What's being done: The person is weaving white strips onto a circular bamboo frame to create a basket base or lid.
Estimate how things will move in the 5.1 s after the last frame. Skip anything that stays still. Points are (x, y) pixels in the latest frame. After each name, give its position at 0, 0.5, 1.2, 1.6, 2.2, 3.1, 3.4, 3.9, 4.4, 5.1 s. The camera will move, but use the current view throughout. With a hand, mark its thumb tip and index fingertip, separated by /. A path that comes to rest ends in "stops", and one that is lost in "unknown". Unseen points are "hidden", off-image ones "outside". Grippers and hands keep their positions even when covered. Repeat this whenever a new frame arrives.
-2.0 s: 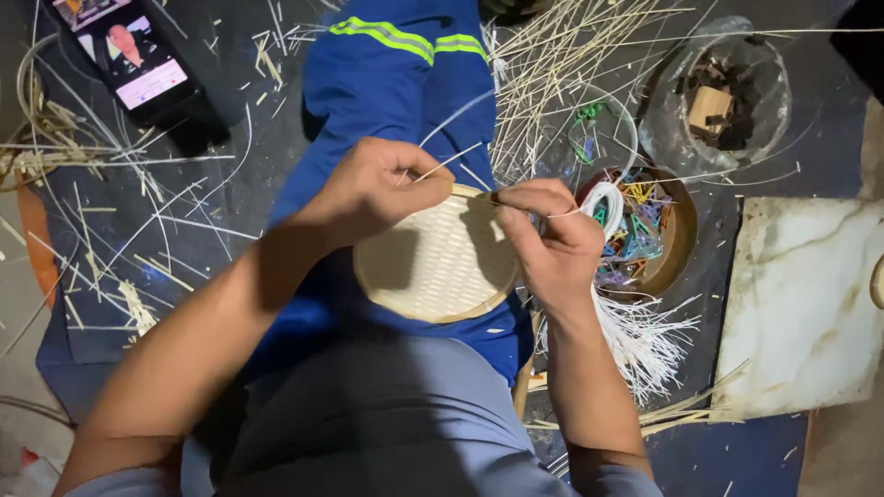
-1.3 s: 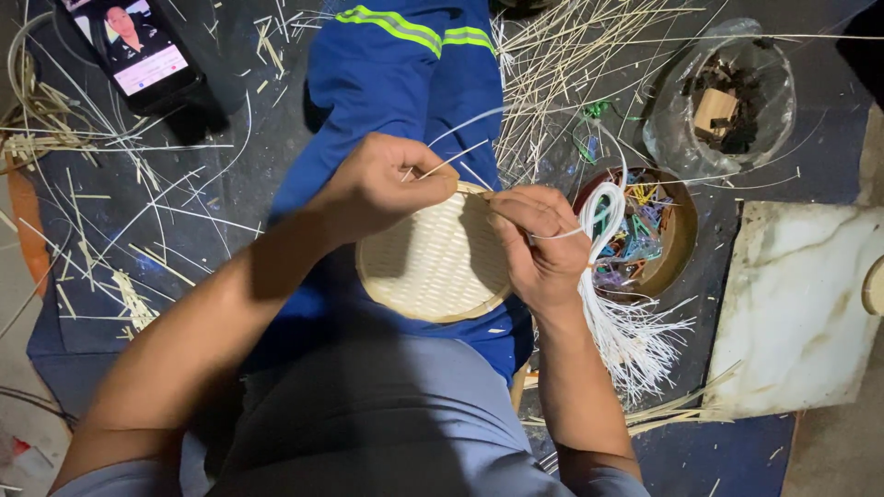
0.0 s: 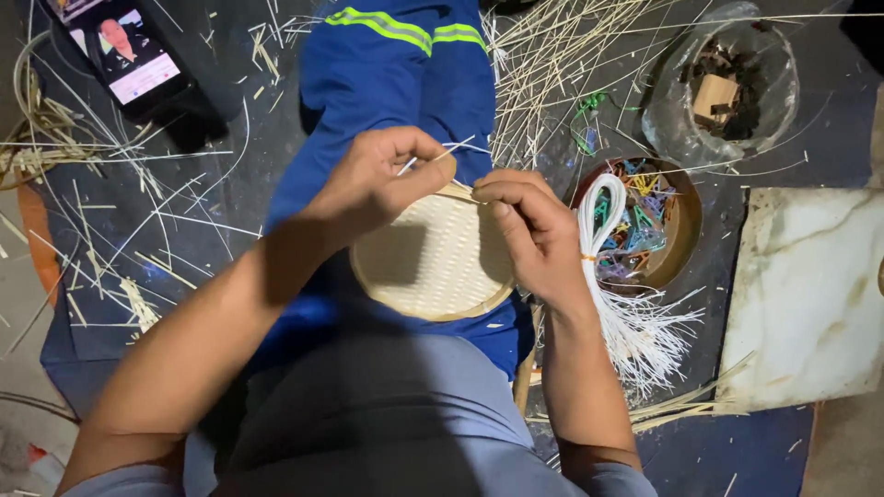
left hand: (448, 171)/(449, 176) (447, 180)/(441, 180) (449, 181)/(448, 187) (441, 188)/(445, 189) (441, 175)/(445, 184) (439, 192)/(444, 188) (441, 191)/(440, 186) (436, 195)/(437, 194) (443, 204)/(450, 196) (410, 199)/(413, 171)
right hand: (495, 206)/(482, 195) (488, 205)/(475, 193) (483, 198)/(480, 191) (478, 194)/(480, 190) (483, 200)/(471, 181) (480, 207)/(466, 199) (480, 197)/(474, 187) (477, 201)/(484, 201) (467, 200)/(477, 205) (455, 199)/(453, 238)

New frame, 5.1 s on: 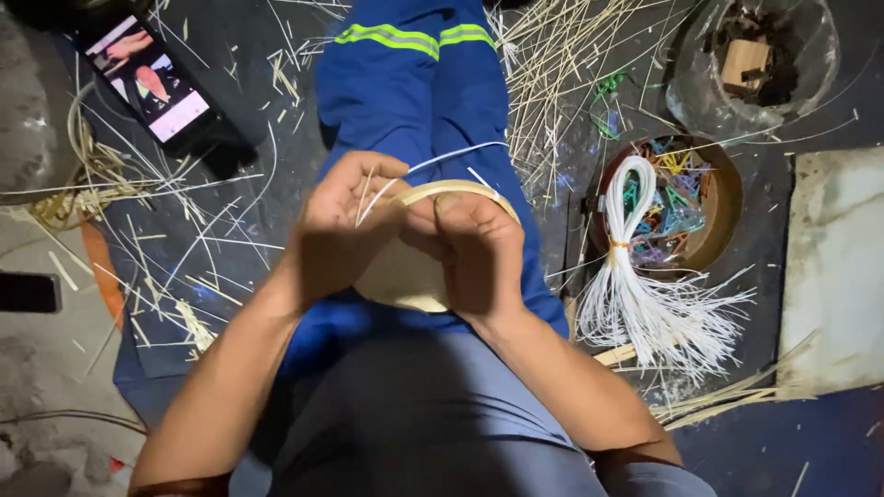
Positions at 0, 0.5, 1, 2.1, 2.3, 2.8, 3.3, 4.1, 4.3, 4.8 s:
round woven bamboo tray: (435, 246) (448, 243) (453, 247) (451, 246) (452, 249) stops
thin white binding strip: (463, 149) (485, 149) (488, 146) (478, 148) (477, 151) (472, 152) (480, 153) stops
left hand: (403, 207)/(406, 180) (388, 209)/(419, 195) (376, 239)/(415, 198) (420, 206)/(434, 187) (423, 209)/(437, 189) (428, 216)/(438, 195) (436, 220)/(444, 194) (440, 210)/(454, 187) (442, 219)/(458, 190) (443, 215)/(461, 190)
right hand: (446, 201)/(449, 241) (448, 202)/(419, 219) (449, 203)/(424, 230) (444, 207)/(433, 230) (445, 209)/(430, 227) (451, 214)/(433, 226) (456, 212)/(445, 230) (458, 209)/(446, 221) (457, 208)/(446, 220) (461, 211)/(457, 221)

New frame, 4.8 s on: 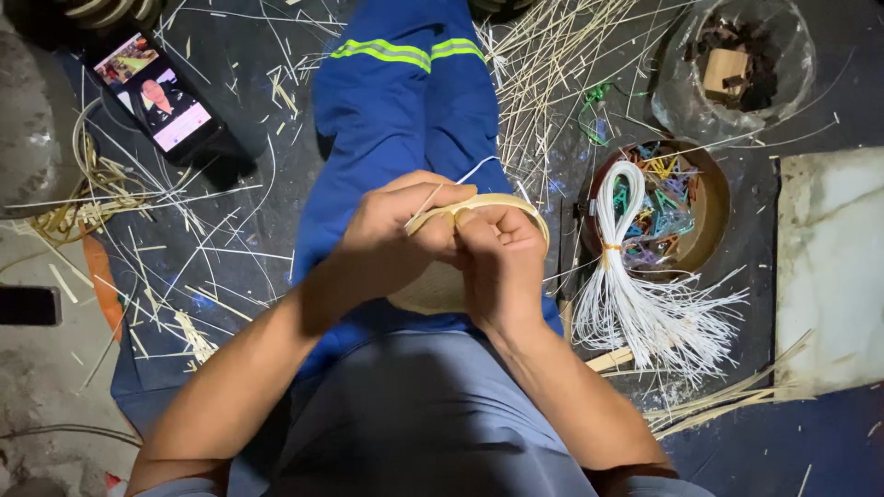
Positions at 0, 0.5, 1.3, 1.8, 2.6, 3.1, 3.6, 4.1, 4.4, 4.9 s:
round woven bamboo tray: (463, 254) (469, 248) (444, 253) (445, 249) stops
thin white binding strip: (485, 162) (493, 166) (476, 163) (472, 156) (473, 161) (471, 152) (464, 142) stops
left hand: (449, 218)/(466, 195) (441, 202)/(450, 188) (445, 200)/(449, 194) (449, 202)/(445, 194) (450, 208)/(446, 202) (425, 197)/(450, 188) (421, 197)/(452, 186) (403, 201)/(447, 185) (412, 203)/(449, 187) (414, 204)/(444, 190)
right hand: (466, 216)/(463, 225) (477, 218)/(469, 215) (475, 199)/(477, 193) (460, 214)/(442, 220) (469, 211)/(460, 228) (502, 180)/(506, 148) (482, 180)/(485, 166) (483, 177)/(483, 164) (486, 189)/(484, 175) (481, 191)/(481, 178)

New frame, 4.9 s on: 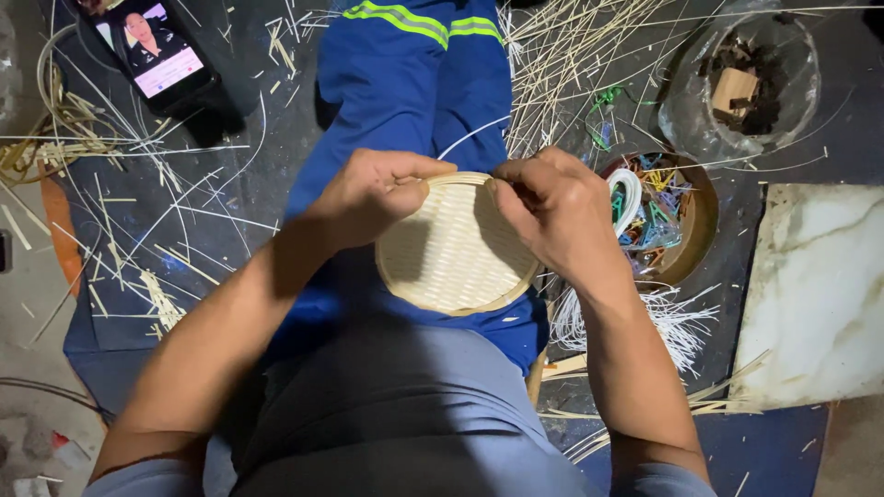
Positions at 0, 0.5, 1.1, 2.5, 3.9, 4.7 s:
thin white binding strip: (478, 131) (476, 128) (480, 139) (504, 136) (511, 22) (507, 34)
left hand: (421, 188)/(452, 176) (433, 185)/(451, 181) (453, 185)/(456, 182) (448, 167)/(449, 166) (453, 183)/(454, 179) (455, 186)/(452, 184)
right hand: (498, 184)/(500, 170) (491, 183)/(493, 169) (480, 186)/(475, 179) (563, 135)/(569, 124) (495, 110)/(494, 123) (483, 117)/(483, 133)

